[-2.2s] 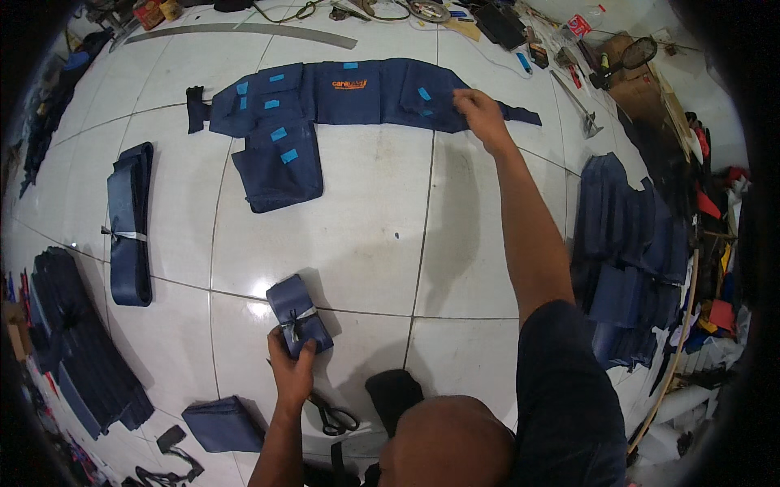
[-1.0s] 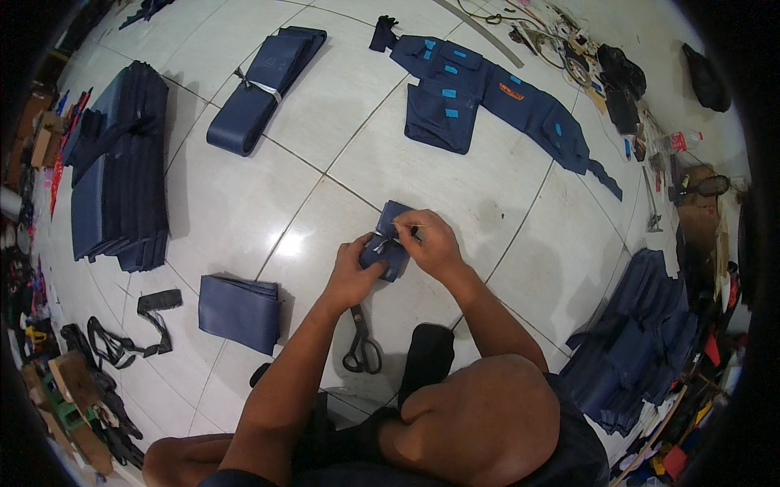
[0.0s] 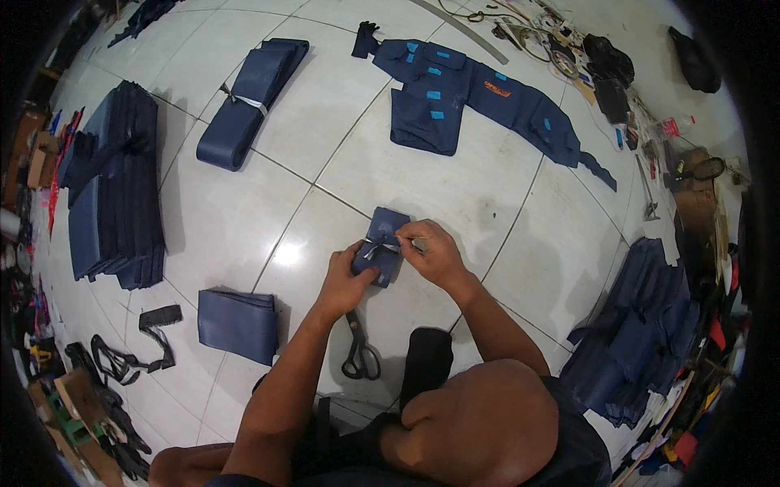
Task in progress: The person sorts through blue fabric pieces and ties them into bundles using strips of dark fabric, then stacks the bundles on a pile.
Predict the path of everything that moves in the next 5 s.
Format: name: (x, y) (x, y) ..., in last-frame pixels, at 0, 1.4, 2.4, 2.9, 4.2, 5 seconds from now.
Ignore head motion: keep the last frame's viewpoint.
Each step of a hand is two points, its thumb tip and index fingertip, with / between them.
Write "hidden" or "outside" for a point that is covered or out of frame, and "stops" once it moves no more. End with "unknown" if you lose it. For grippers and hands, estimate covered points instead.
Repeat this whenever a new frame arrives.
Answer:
small blue fabric bundle with silver tie: (381, 246) (236, 125) (231, 104) stops
medium stack of blue fabric rectangles: (238, 324) (238, 324) (238, 324) (234, 327) (197, 319) (184, 318)
black tailor scissors: (358, 345) (358, 345) (355, 321) (357, 279) stops
thin yellow marking pencil: (412, 243) (451, 276) hidden hidden hidden hidden
left hand: (375, 271)/(359, 244) (219, 124)/(225, 124) (207, 335)/(192, 318) (248, 339)/(250, 339) (224, 332)/(201, 307) (214, 330)/(194, 319)
right hand: (403, 243)/(406, 235) (439, 279)/(444, 277) (354, 332)/(350, 320) (307, 285)/(311, 248) (255, 313)/(246, 266) (273, 262)/(264, 233)

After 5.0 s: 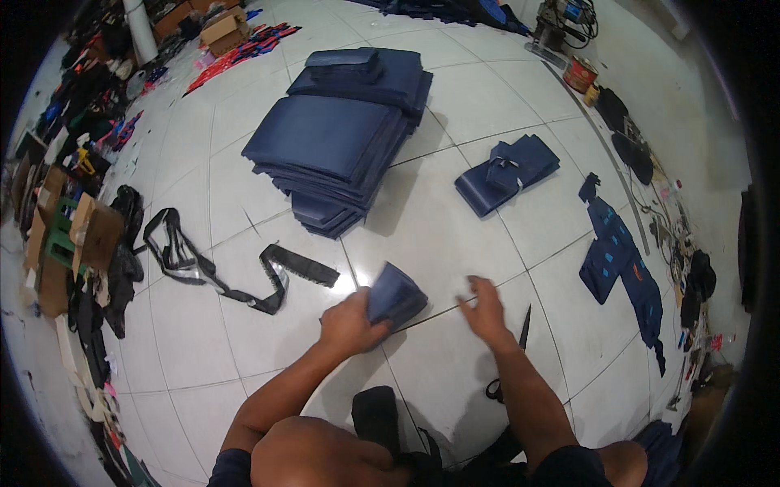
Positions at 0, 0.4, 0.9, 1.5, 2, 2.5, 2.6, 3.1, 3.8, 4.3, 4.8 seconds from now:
medium stack of blue fabric rectangles: (392, 298) (289, 329) (299, 320) (389, 333) (421, 324) (411, 326) (409, 323) (419, 318) (414, 330) stops
long black and silver fabric strip: (232, 286) (232, 286) (208, 270) (298, 280) (312, 274) (320, 263) (310, 257) (319, 268) (309, 292) (297, 288) (292, 289)
thin yellow marking pencil: hidden (509, 289) (520, 237) stops
left hand: (384, 323)/(364, 300) (267, 330)/(288, 323) (276, 321)/(296, 309) (368, 325)/(382, 313) (418, 321)/(414, 300) (410, 320)/(411, 298) (409, 305)/(406, 289) (415, 313)/(406, 309) (406, 348)/(402, 344) (405, 353)/(403, 351) (402, 355)/(405, 358)
right hand: (459, 303)/(468, 278) (466, 287)/(468, 268) (338, 307)/(333, 298) (462, 299)/(461, 298) (463, 389)/(463, 384) (427, 329)/(428, 327) (427, 326)/(430, 323) (424, 329)/(424, 323) (417, 340)/(418, 333) (424, 329)/(429, 319) (415, 366)/(420, 354)

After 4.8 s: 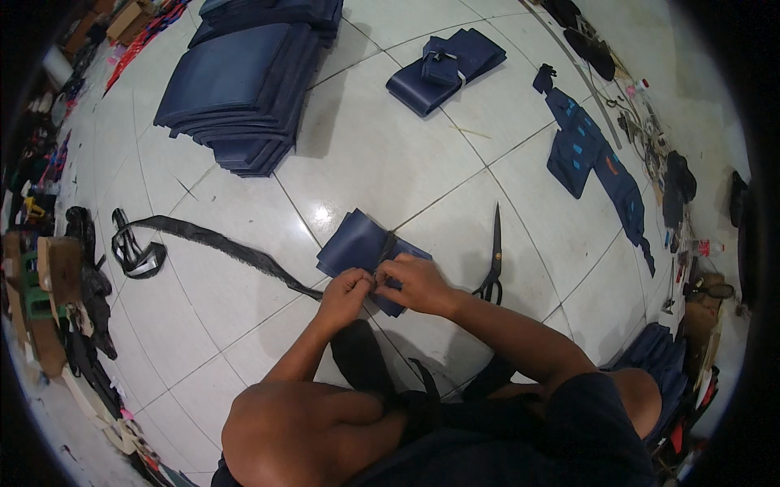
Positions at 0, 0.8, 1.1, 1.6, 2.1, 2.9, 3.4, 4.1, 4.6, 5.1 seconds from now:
black tailor scissors: (496, 259) (496, 259) (496, 259) (496, 259) (496, 259) (496, 259) (494, 256) (466, 249) (426, 268) (487, 225)
long black and silver fabric strip: (219, 242) (216, 243) (216, 241) (219, 242) (224, 242) (230, 244) (216, 244) (198, 240) (193, 242) (190, 244)
left hand: (366, 282)/(371, 285) (366, 279)/(362, 282) (359, 284)/(351, 287) (376, 280)/(377, 276) (366, 275)/(361, 270) (363, 270)/(359, 272) (349, 292)/(342, 288) (327, 268)/(322, 266) (299, 257)/(293, 258) (355, 291)/(349, 295)
right hand: (382, 292)/(384, 277) (386, 275)/(389, 267) (401, 269)/(401, 263) (388, 277)/(381, 269) (377, 278)/(364, 265) (385, 275)/(385, 270) (467, 303)/(483, 290) (475, 293)/(492, 269) (453, 296)/(466, 274) (509, 258)/(513, 244)

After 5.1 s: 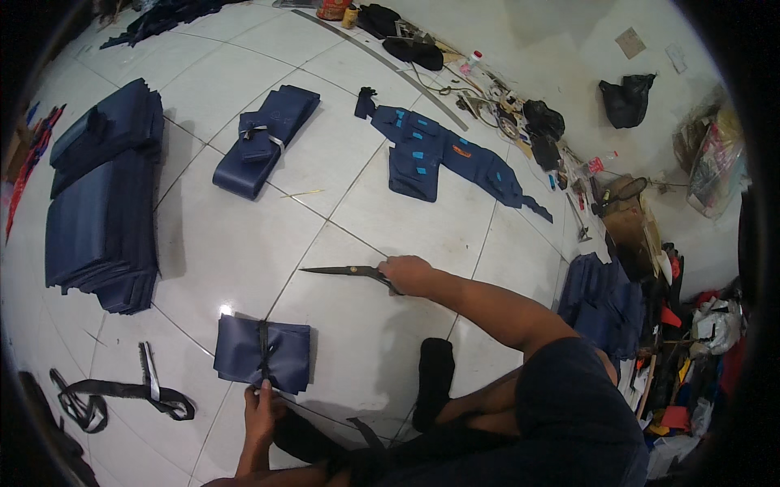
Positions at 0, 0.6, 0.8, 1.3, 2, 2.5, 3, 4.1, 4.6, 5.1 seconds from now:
medium stack of blue fabric rectangles: (263, 353) (254, 308) (254, 314) (261, 302) (263, 299) (262, 300) (261, 300) (265, 302) (297, 207) (309, 158)
thin yellow marking pencil: (300, 194) (300, 194) (300, 194) (302, 202) (252, 276) (274, 272) (282, 279) (308, 313) (348, 285) (387, 256)
left hand: (264, 382)/(265, 385) (254, 337)/(231, 324) (256, 337)/(235, 326) (252, 315)/(240, 307) (254, 313)/(237, 303) (253, 310)/(244, 308) (254, 310)/(239, 306) (256, 302)/(251, 304) (232, 286)/(228, 273) (199, 362)/(197, 359)
right hand: (391, 289)/(390, 275) (277, 348)/(295, 316) (292, 277)/(294, 265) (308, 212)/(306, 203) (256, 285)/(255, 278) (279, 277)/(278, 270) (281, 285)/(282, 278) (291, 309)/(299, 304) (318, 216)/(315, 213) (327, 164)/(336, 174)

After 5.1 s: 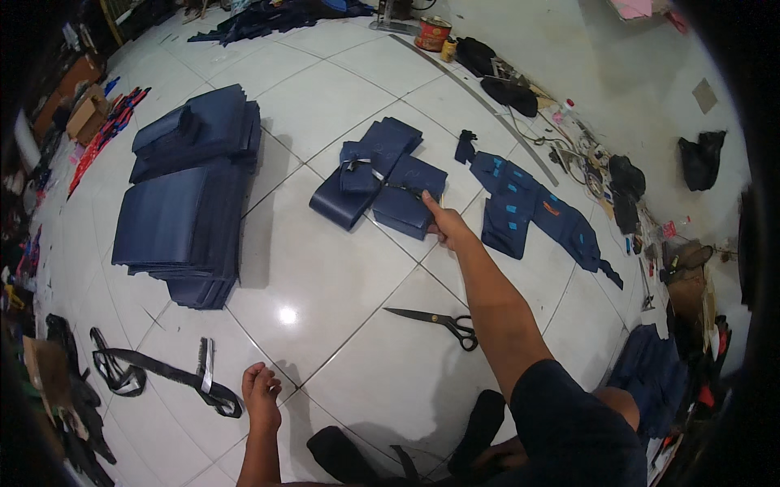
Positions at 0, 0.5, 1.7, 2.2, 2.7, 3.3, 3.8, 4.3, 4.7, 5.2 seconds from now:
black tailor scissors: (440, 320) (440, 320) (459, 304) (462, 317) stops
long black and silver fabric strip: (165, 369) (165, 369) (165, 369) (163, 371) (167, 398) (222, 392) (212, 400) stops
thin yellow marking pencil: (469, 307) (505, 286) hidden hidden (287, 354) (356, 308) (408, 270) (445, 297) (446, 304) (438, 306)
left hand: (263, 370)/(261, 366) (201, 358)/(205, 353) (151, 309)/(161, 309) (234, 374)/(227, 367) (272, 394)/(268, 384) (154, 425)/(142, 403) (106, 239)/(122, 261) (115, 225)/(134, 247) (105, 217)/(127, 232) (112, 216)/(118, 216)
right hand: (424, 205)/(430, 215) (502, 309)/(504, 287) (481, 343)/(492, 305) (478, 307)/(474, 287) (298, 360)/(298, 349) (357, 300)/(361, 293) (409, 283)/(411, 265) (445, 305)/(449, 294) (446, 312)/(451, 301) (433, 313)/(438, 299)

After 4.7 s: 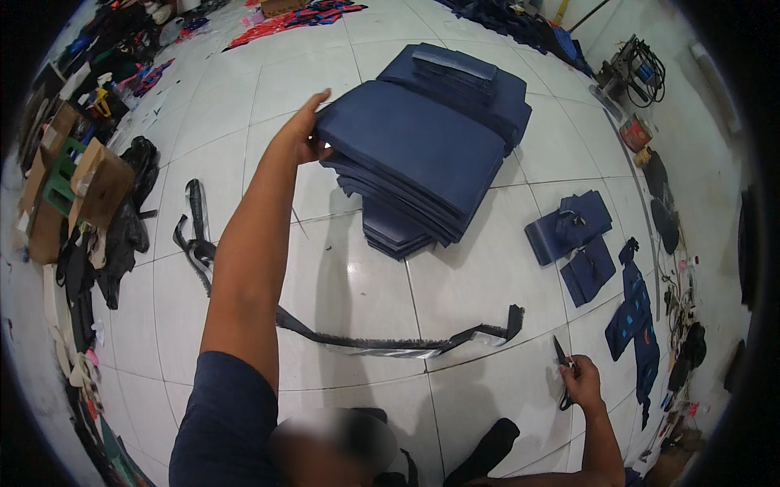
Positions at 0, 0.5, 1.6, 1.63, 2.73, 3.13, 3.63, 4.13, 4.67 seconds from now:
long black and silver fabric strip: (353, 345) (353, 345) (353, 345) (353, 345) (300, 334) (275, 355) (294, 315) (364, 323) (345, 332)
thin yellow marking pencil: (565, 365) (566, 364) hidden hidden (511, 322) (508, 338) (476, 375) (494, 346) (474, 339)
large stack of blue fabric panels: (411, 144) (417, 140) (431, 341) (431, 344) (425, 341) (425, 341) (469, 338) stops
left hand: (327, 90)/(333, 121) (353, 96)/(347, 100) (405, 284)/(407, 278) (405, 287)/(408, 281) (349, 357)/(343, 350) (364, 341)/(359, 347) (474, 310)/(465, 311) (469, 345)/(463, 354) (476, 364)/(467, 361)
right hand: (564, 371)/(569, 365) (561, 367)/(568, 359) (455, 390)/(453, 373) (452, 391)/(452, 376) (507, 331)/(513, 327) (506, 347)/(510, 344) (481, 385)/(486, 380) (488, 361)/(483, 359) (479, 348)/(481, 343)

